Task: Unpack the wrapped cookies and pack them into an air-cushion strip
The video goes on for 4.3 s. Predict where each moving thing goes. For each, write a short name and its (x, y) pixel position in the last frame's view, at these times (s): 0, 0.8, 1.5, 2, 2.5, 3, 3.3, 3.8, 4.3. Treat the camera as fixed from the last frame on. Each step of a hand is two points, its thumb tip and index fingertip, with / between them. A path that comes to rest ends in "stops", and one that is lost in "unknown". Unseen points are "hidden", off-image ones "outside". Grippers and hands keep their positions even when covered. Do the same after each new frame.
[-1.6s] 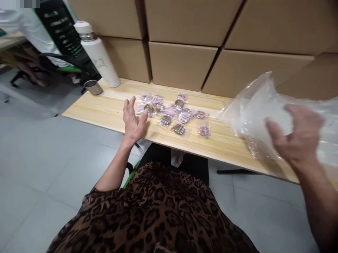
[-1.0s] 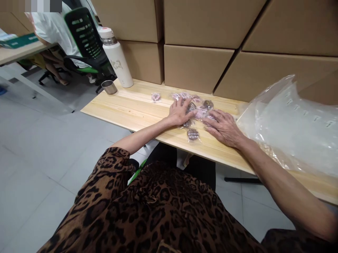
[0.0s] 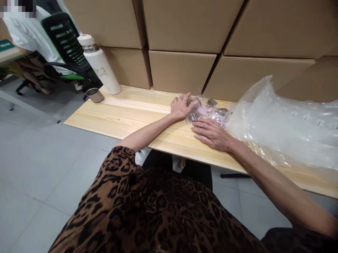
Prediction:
clear air-cushion strip: hidden hidden (303, 134) (243, 130) (172, 129) (165, 130) (164, 129) (159, 129) (162, 129)
pile of wrapped cookies: (207, 112) (226, 117) (216, 116) stops
small bunch of wrapped cookies: (199, 134) (218, 137) (218, 137) (218, 137) (218, 137) (218, 137) (218, 138) (218, 139) (233, 137)
left hand: (196, 102)/(189, 93) (214, 102)/(207, 89) (217, 102)/(213, 89) (221, 126)/(218, 113) (141, 121)/(137, 110) (177, 148)/(181, 130) (199, 161)/(203, 143) (191, 155)/(189, 141) (193, 155)/(192, 143)
right hand: (196, 136)/(190, 131) (257, 127)/(273, 118) (272, 122)/(264, 129) (212, 145)/(205, 140) (177, 154)/(171, 149) (231, 143)/(228, 135) (226, 144)/(224, 133) (215, 142)/(216, 132) (224, 140)/(229, 130)

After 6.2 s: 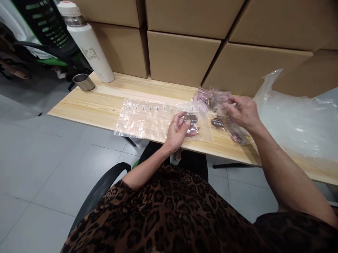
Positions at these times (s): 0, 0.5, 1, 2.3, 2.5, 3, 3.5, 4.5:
clear air-cushion strip: (161, 120) (161, 120) (161, 120) (174, 127) (170, 132) (172, 136) (172, 135) (167, 127)
small bunch of wrapped cookies: (191, 124) (190, 122) (194, 123) (216, 125) (218, 126) (219, 120) (196, 89) (177, 111)
left hand: (193, 119)/(186, 113) (191, 118)/(187, 111) (194, 123)/(190, 113) (149, 117)/(143, 105) (139, 117)/(131, 111) (139, 134)/(135, 126) (136, 128)/(139, 123) (143, 116)/(142, 115)
right hand: (223, 105)/(219, 104) (192, 124)/(198, 127) (195, 125)/(195, 119) (212, 120)/(217, 121) (216, 122)/(221, 121) (219, 116)/(223, 114) (193, 85)/(194, 85) (172, 106)/(175, 106)

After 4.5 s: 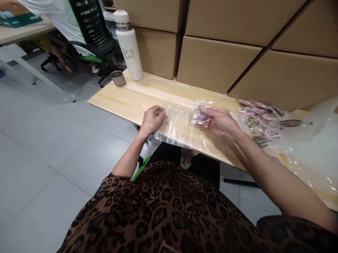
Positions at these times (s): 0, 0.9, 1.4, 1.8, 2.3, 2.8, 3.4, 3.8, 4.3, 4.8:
clear air-cushion strip: (187, 128) (200, 131) (198, 128) (197, 128) (196, 132) (207, 128) (209, 129) (211, 125) (208, 128) (206, 124)
small bunch of wrapped cookies: (202, 114) (191, 118) (197, 119) (197, 119) hidden hidden hidden hidden hidden hidden
left hand: (165, 113)/(165, 113) (180, 113)/(176, 108) (191, 115)/(185, 106) (191, 116)/(191, 115) (197, 114)/(188, 112) (200, 115)/(194, 111) (210, 115)/(209, 115) (210, 111)/(205, 110) (211, 111)/(208, 111) (209, 105)/(204, 108)
right hand: (196, 108)/(200, 109) (180, 112)/(187, 114) (187, 108)/(188, 110) (186, 114)/(193, 112) (192, 117)/(191, 115) (201, 121)/(202, 114) (204, 125)/(205, 117) (229, 104)/(232, 109) (218, 110)/(212, 114) (217, 116)/(211, 119)

